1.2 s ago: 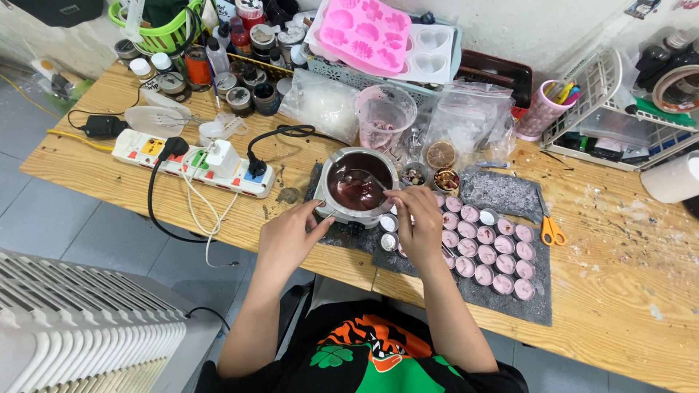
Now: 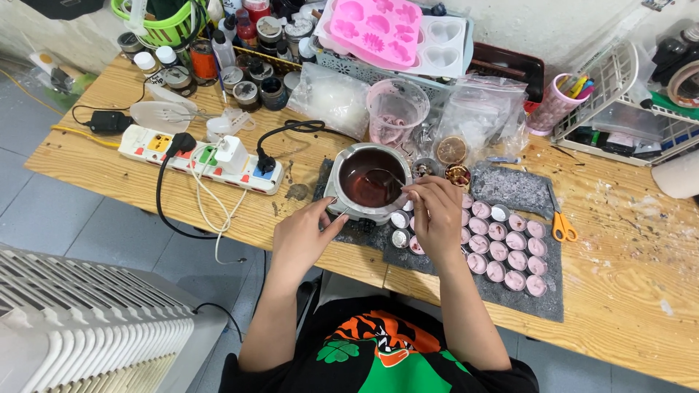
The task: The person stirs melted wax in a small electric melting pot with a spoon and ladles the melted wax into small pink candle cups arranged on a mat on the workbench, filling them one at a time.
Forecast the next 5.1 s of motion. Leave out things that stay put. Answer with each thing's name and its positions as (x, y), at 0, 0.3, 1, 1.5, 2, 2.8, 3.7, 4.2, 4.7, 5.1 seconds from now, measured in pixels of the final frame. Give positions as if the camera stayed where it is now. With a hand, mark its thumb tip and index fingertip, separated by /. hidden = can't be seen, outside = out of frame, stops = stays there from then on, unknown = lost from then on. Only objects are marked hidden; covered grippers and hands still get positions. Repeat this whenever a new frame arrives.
metal spoon: (391, 178) (393, 183) (385, 200) (394, 206) stops
metal tweezers: (463, 250) (463, 250) (463, 250) (443, 229) (465, 186) (385, 169) (525, 180) (523, 176) (446, 220) (465, 189)
pink tealight candle: hidden hidden hidden (420, 224) (420, 224) (420, 224) (420, 224) (420, 224) (420, 224) (432, 184)
right hand: (411, 192)/(406, 190) (408, 189)/(405, 189) (395, 200)/(394, 200) (455, 233)/(465, 228) (475, 202)/(476, 198) (407, 171)/(400, 173) (534, 183)/(540, 186) (535, 184)/(545, 185) (454, 224)/(458, 224) (482, 195)/(480, 195)

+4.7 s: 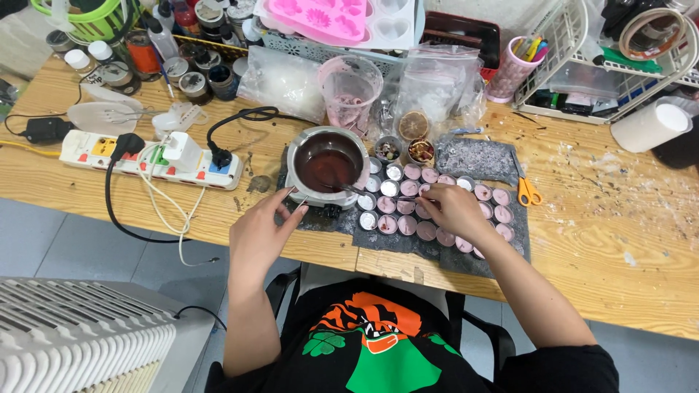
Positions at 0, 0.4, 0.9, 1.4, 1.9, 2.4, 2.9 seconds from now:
metal tweezers: (412, 199) (423, 165) (362, 159) (515, 174) (520, 238) (515, 237) (515, 237)
pink tealight candle: (386, 204) (391, 164) (341, 165) stops
left hand: (305, 210)/(291, 189) (306, 211)/(291, 191) (307, 211)/(292, 190) (327, 199)/(308, 168) (473, 227)/(470, 206) (471, 186)/(458, 166) (467, 181)/(453, 172)
right hand: (419, 201)/(424, 201) (439, 169)/(439, 170) (371, 165)/(384, 165) (513, 182)/(519, 176) (526, 223)/(534, 233) (474, 153)/(472, 147) (503, 157)/(506, 153)

